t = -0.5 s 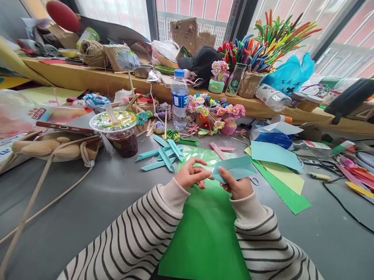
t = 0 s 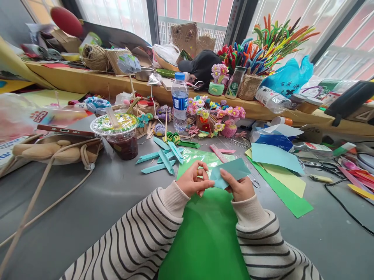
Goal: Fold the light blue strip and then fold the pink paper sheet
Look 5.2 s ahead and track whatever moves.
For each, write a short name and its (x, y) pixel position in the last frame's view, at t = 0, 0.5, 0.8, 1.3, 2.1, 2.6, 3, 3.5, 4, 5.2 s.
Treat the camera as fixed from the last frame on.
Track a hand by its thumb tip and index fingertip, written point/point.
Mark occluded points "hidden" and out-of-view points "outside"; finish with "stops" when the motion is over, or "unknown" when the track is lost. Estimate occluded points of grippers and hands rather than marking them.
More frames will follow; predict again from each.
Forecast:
light blue paper strip: (230, 173) (227, 171) (226, 168) (212, 187) (212, 191) (211, 192) (210, 194) (210, 195) (211, 196) (210, 198)
left hand: (215, 183)/(206, 171) (215, 183)/(204, 170) (215, 179)/(205, 168) (214, 179)/(207, 171) (211, 173)/(208, 181) (211, 172)/(202, 183) (210, 171)/(197, 182) (210, 172)/(199, 182) (210, 174)/(207, 179) (216, 185)/(210, 188)
right hand: (222, 170)/(227, 182) (253, 161)/(249, 165) (232, 166)/(232, 174) (214, 182)/(218, 187) (221, 177)/(218, 172) (220, 181)/(214, 176) (218, 185)/(211, 178) (218, 184)/(210, 179) (219, 184)/(209, 179) (217, 186)/(220, 189)

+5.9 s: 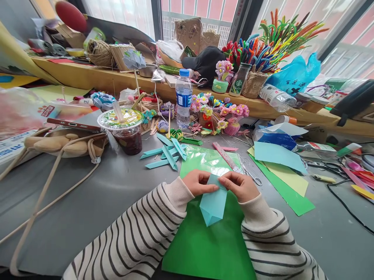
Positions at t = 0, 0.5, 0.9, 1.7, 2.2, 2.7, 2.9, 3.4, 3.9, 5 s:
light blue paper strip: (214, 200) (212, 198) (212, 199) (210, 197) (212, 192) (212, 193) (215, 186) (215, 190) (214, 192) (213, 194)
left hand: (221, 190)/(219, 188) (221, 187)/(217, 187) (222, 188)/(213, 190) (218, 175)/(212, 177) (214, 170)/(210, 173) (214, 171)/(212, 173) (215, 172)/(211, 168) (211, 162)/(214, 172) (219, 171)/(216, 184) (218, 179)/(218, 180)
right hand: (219, 180)/(222, 185) (218, 176)/(222, 184) (219, 173)/(224, 186) (217, 179)/(216, 181) (220, 178)/(219, 180) (218, 179)/(215, 180) (222, 175)/(219, 176) (221, 175)/(219, 175) (221, 177)/(219, 180) (221, 176)/(220, 179)

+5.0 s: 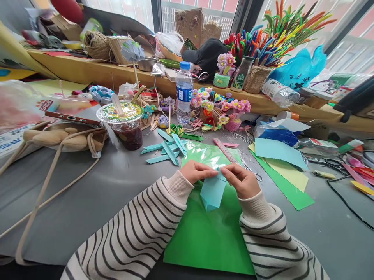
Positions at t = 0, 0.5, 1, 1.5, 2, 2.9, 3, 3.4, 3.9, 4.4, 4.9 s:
light blue paper strip: (213, 189) (214, 188) (214, 186) (218, 179) (213, 185) (210, 186) (210, 186) (210, 187) (210, 185) (215, 188) (213, 194)
right hand: (221, 171)/(221, 174) (225, 169)/(224, 173) (225, 167)/(226, 173) (233, 162)/(232, 168) (225, 168)/(225, 171) (222, 170)/(223, 173) (222, 171)/(222, 173) (221, 172)/(223, 174) (225, 168)/(224, 173) (223, 169)/(225, 174) (220, 170)/(222, 175)

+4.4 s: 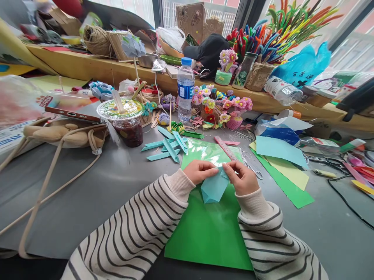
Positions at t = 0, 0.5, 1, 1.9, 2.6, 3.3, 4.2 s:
light blue paper strip: (215, 185) (214, 191) (218, 190) (219, 166) (213, 153) (213, 155) (212, 156)
left hand: (221, 171)/(220, 175) (222, 173)/(217, 175) (222, 171)/(216, 175) (210, 151)/(215, 162) (218, 165)/(214, 167) (218, 168)/(215, 163) (219, 169)/(213, 163)
right hand: (224, 167)/(225, 171) (221, 167)/(222, 173) (224, 166)/(225, 173) (236, 159)/(235, 164) (222, 167)/(222, 170) (220, 169)/(221, 171) (218, 170)/(220, 173)

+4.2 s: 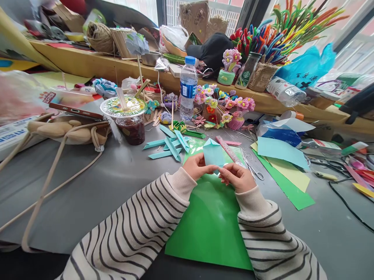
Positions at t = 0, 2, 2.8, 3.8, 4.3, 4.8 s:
light blue paper strip: (213, 156) (209, 156) (207, 153) (205, 152) (203, 152) (211, 160)
left hand: (220, 169)/(215, 163) (218, 168)/(209, 153) (217, 162)/(206, 151) (217, 162)/(205, 151) (215, 161)/(204, 150) (212, 154)/(207, 148)
right hand: (219, 170)/(222, 173) (223, 164)/(221, 174) (218, 168)/(219, 174) (218, 167)/(218, 173) (219, 167)/(218, 174) (222, 172)/(225, 182)

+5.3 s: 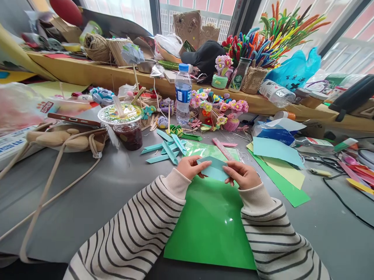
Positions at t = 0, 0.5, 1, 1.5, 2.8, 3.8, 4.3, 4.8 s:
light blue paper strip: (214, 168) (214, 170) (215, 175) (216, 171) (215, 181) (214, 168) stops
left hand: (213, 164)/(209, 167) (212, 162)/(212, 160) (214, 163)/(217, 169) (214, 164)/(214, 168) (213, 166)/(211, 166) (212, 164)/(209, 163) (212, 165)/(211, 164) (213, 164)/(214, 161)

